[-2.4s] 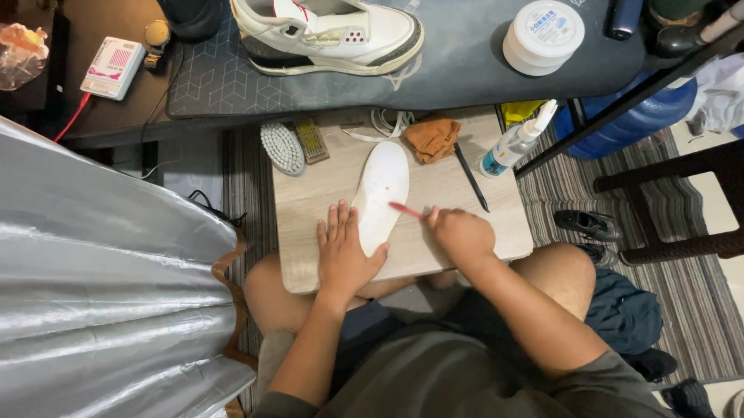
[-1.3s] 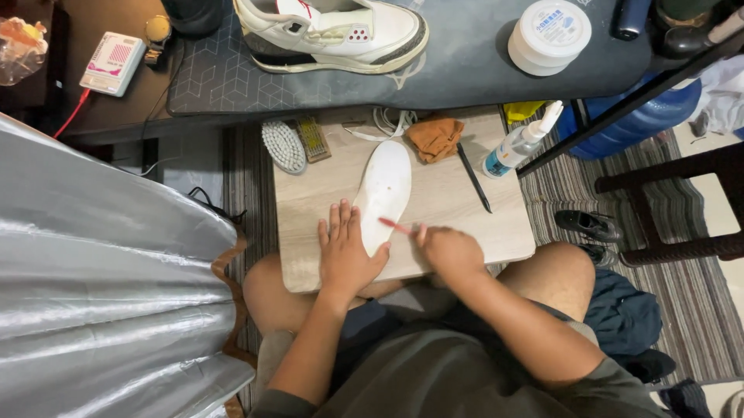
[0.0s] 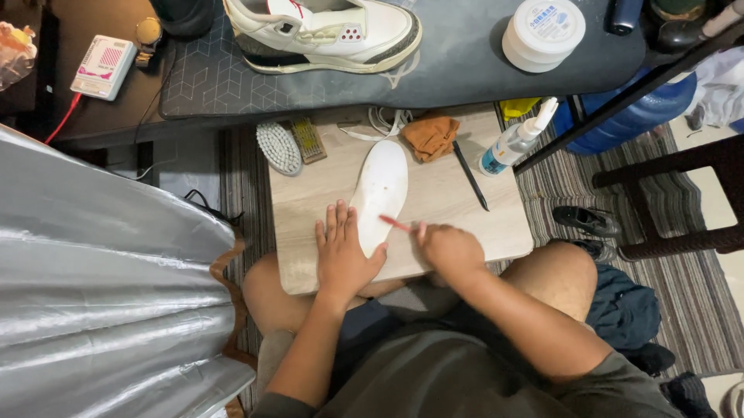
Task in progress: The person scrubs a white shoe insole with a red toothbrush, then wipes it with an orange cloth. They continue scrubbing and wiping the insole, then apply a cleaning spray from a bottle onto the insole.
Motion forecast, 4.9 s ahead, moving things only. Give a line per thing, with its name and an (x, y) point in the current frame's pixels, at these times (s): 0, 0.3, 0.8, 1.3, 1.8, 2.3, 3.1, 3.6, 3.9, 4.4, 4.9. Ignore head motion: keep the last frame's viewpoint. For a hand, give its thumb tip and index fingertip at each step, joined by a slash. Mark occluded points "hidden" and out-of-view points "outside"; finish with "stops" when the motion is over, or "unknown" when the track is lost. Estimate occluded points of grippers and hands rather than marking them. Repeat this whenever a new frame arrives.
red toothbrush: (417, 233) (414, 231) (400, 249) (405, 228) (405, 207) (399, 217) (398, 223) (396, 233) (406, 214) (396, 238) (396, 225)
right hand: (414, 227)/(429, 245) (415, 228)/(428, 240) (402, 245)/(417, 253) (402, 220)/(418, 236) (412, 202)/(420, 208) (404, 212)/(416, 222) (402, 217)/(416, 229) (397, 227)/(411, 242) (407, 207)/(423, 223) (398, 234)/(412, 242) (397, 221)/(412, 237)

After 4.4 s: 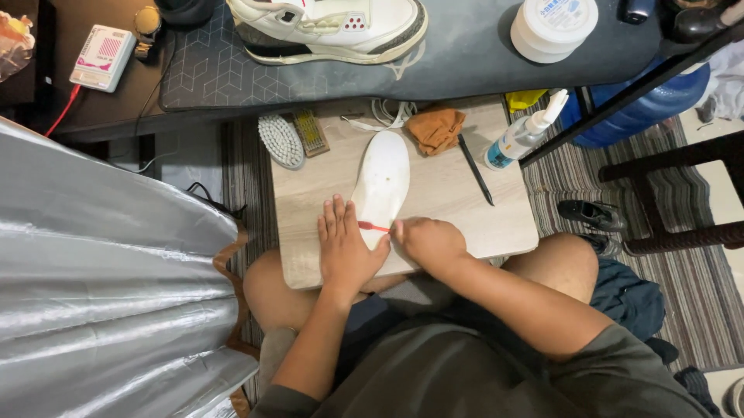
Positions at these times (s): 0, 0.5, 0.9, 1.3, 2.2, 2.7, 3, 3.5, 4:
red toothbrush: (399, 232) (399, 219) (416, 203) (416, 225) (423, 224) (425, 214) (410, 241) (462, 186) (459, 196)
white shoe insole: (380, 192) (381, 191) (381, 193) (381, 190) (381, 191) (380, 191) (380, 192) (376, 199) (371, 207)
left hand: (388, 239)/(350, 205) (389, 239)/(350, 205) (390, 240)/(351, 204) (391, 240)/(351, 204) (389, 238)/(350, 203) (388, 238)/(350, 204) (388, 240)/(350, 204) (391, 245)/(346, 212) (427, 170)/(430, 146)
right hand: (400, 229)/(414, 236) (400, 215)/(414, 231) (423, 201)/(430, 207) (419, 223)/(432, 233) (422, 221)/(437, 234) (431, 213)/(438, 217) (418, 241)/(429, 245) (469, 217)/(471, 189) (462, 216)/(469, 194)

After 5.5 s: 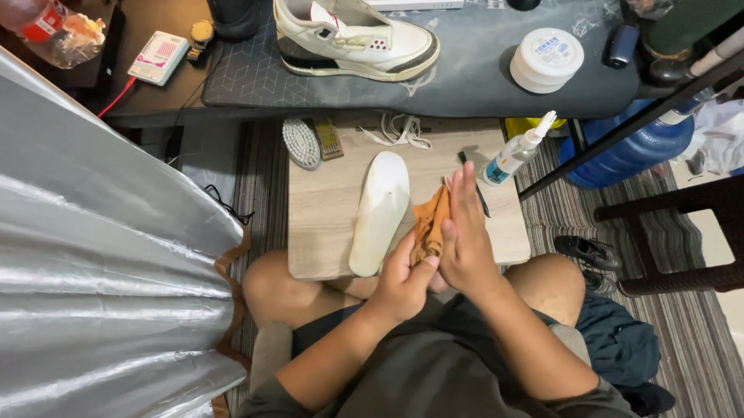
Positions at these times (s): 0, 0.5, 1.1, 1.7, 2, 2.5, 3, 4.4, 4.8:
orange cloth: (430, 225) (419, 237) (377, 199) (378, 236) (388, 203) (397, 218) (387, 196) (396, 231) (388, 248)
white shoe insole: (380, 212) (380, 212) (372, 213) (380, 198) (375, 206) (381, 207) (373, 202) stops
left hand: (433, 262)/(428, 224) (403, 247)/(410, 237) (396, 259)/(354, 213) (382, 266)/(354, 213) (397, 260)/(353, 209) (398, 262)/(365, 214) (373, 206)/(371, 172) (392, 235)/(388, 207) (381, 225)/(385, 227)
right hand: (447, 218)/(456, 170) (399, 254)/(412, 201) (373, 218)/(378, 190) (386, 259)/(372, 231) (395, 215)/(390, 194) (413, 234)/(395, 213) (402, 211)/(385, 190) (403, 233)/(397, 215) (394, 262)/(393, 231)

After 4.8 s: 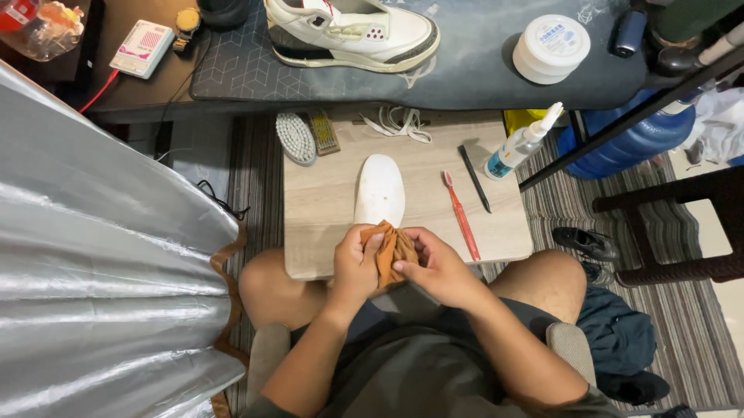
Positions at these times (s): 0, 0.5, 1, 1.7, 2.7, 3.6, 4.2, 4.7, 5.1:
orange cloth: (389, 253) (383, 263) (393, 261) (400, 269) (410, 253) (405, 276) (408, 263) (413, 218) (389, 217)
white shoe insole: (379, 202) (379, 202) (379, 202) (379, 202) (379, 202) (379, 202) (379, 202) (376, 210) (371, 217)
left hand: (382, 229)/(385, 231) (352, 232)/(373, 255) (372, 271)/(382, 225) (377, 269)/(382, 240) (401, 267)/(401, 259) (407, 285)/(408, 256) (393, 260)/(397, 257) (389, 252)/(372, 221) (380, 253)/(366, 216)
right hand: (396, 267)/(394, 234) (396, 273)/(387, 255) (417, 255)/(419, 243) (419, 261)/(421, 262) (417, 259)/(411, 257) (407, 293)/(413, 269) (399, 297)/(407, 252) (423, 230)/(414, 195) (388, 229)/(394, 205)

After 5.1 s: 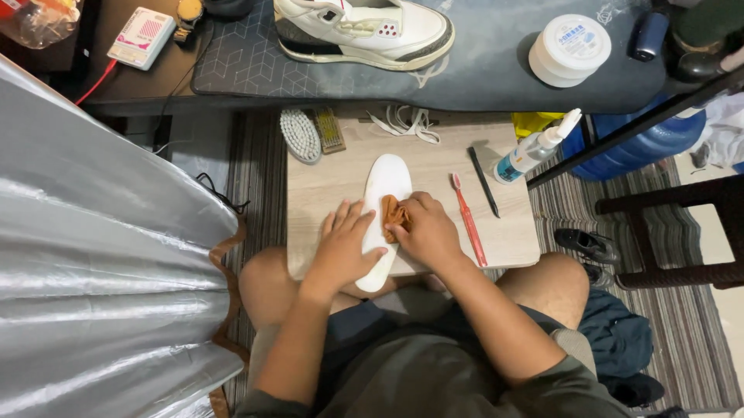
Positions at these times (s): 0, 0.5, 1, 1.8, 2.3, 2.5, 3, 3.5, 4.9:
orange cloth: (394, 217) (389, 238) (392, 207) (394, 202) (398, 234) (399, 206) (396, 246) (382, 216) (368, 222)
left hand: (385, 255)/(371, 216) (381, 263)/(374, 199) (388, 267)/(375, 199) (392, 267)/(374, 198) (391, 270)/(373, 200) (391, 268)/(372, 198) (391, 268)/(374, 199) (388, 269)/(362, 189) (385, 276)/(358, 192)
right hand: (393, 230)/(400, 205) (385, 263)/(386, 228) (391, 226)/(392, 200) (397, 219)/(395, 196) (400, 252)/(401, 228) (396, 222)/(402, 199) (399, 264)/(399, 239) (383, 231)/(382, 212) (370, 235)/(363, 210)

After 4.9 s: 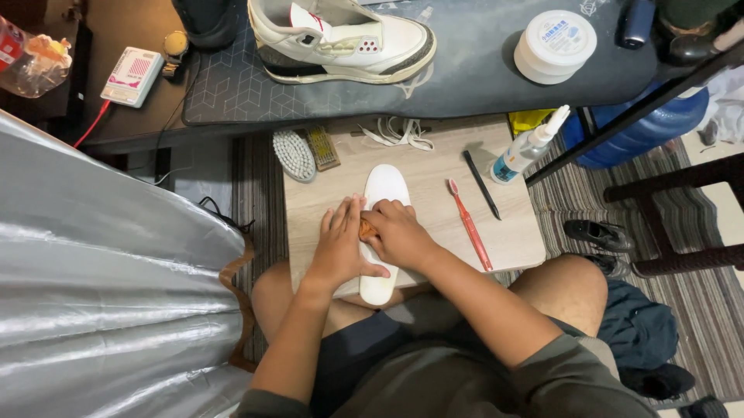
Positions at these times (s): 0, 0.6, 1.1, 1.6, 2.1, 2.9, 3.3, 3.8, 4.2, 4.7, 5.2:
orange cloth: (367, 230) (368, 230) (371, 253) (370, 246) (378, 283) (381, 227) (381, 277) (394, 220) (380, 257) (391, 235) (373, 251)
white shoe insole: (375, 242) (378, 245) (387, 221) (384, 217) (389, 227) (377, 238) (384, 236) (383, 235) (386, 235) (382, 237) (386, 228)
left hand: (388, 282)/(355, 200) (379, 177)/(388, 173) (398, 167)/(394, 174) (396, 174)/(395, 174) (397, 168)/(395, 170) (389, 160)/(387, 164) (387, 162)/(385, 167) (390, 161)/(387, 164) stops
right hand: (371, 242)/(362, 218) (360, 244)/(368, 218) (363, 268)/(366, 241) (368, 253)/(366, 233) (375, 293)/(373, 277) (387, 242)/(380, 229) (390, 288)/(382, 282) (401, 231)/(390, 216) (388, 265)/(383, 260) (399, 250)/(395, 238) (378, 262)/(385, 260)

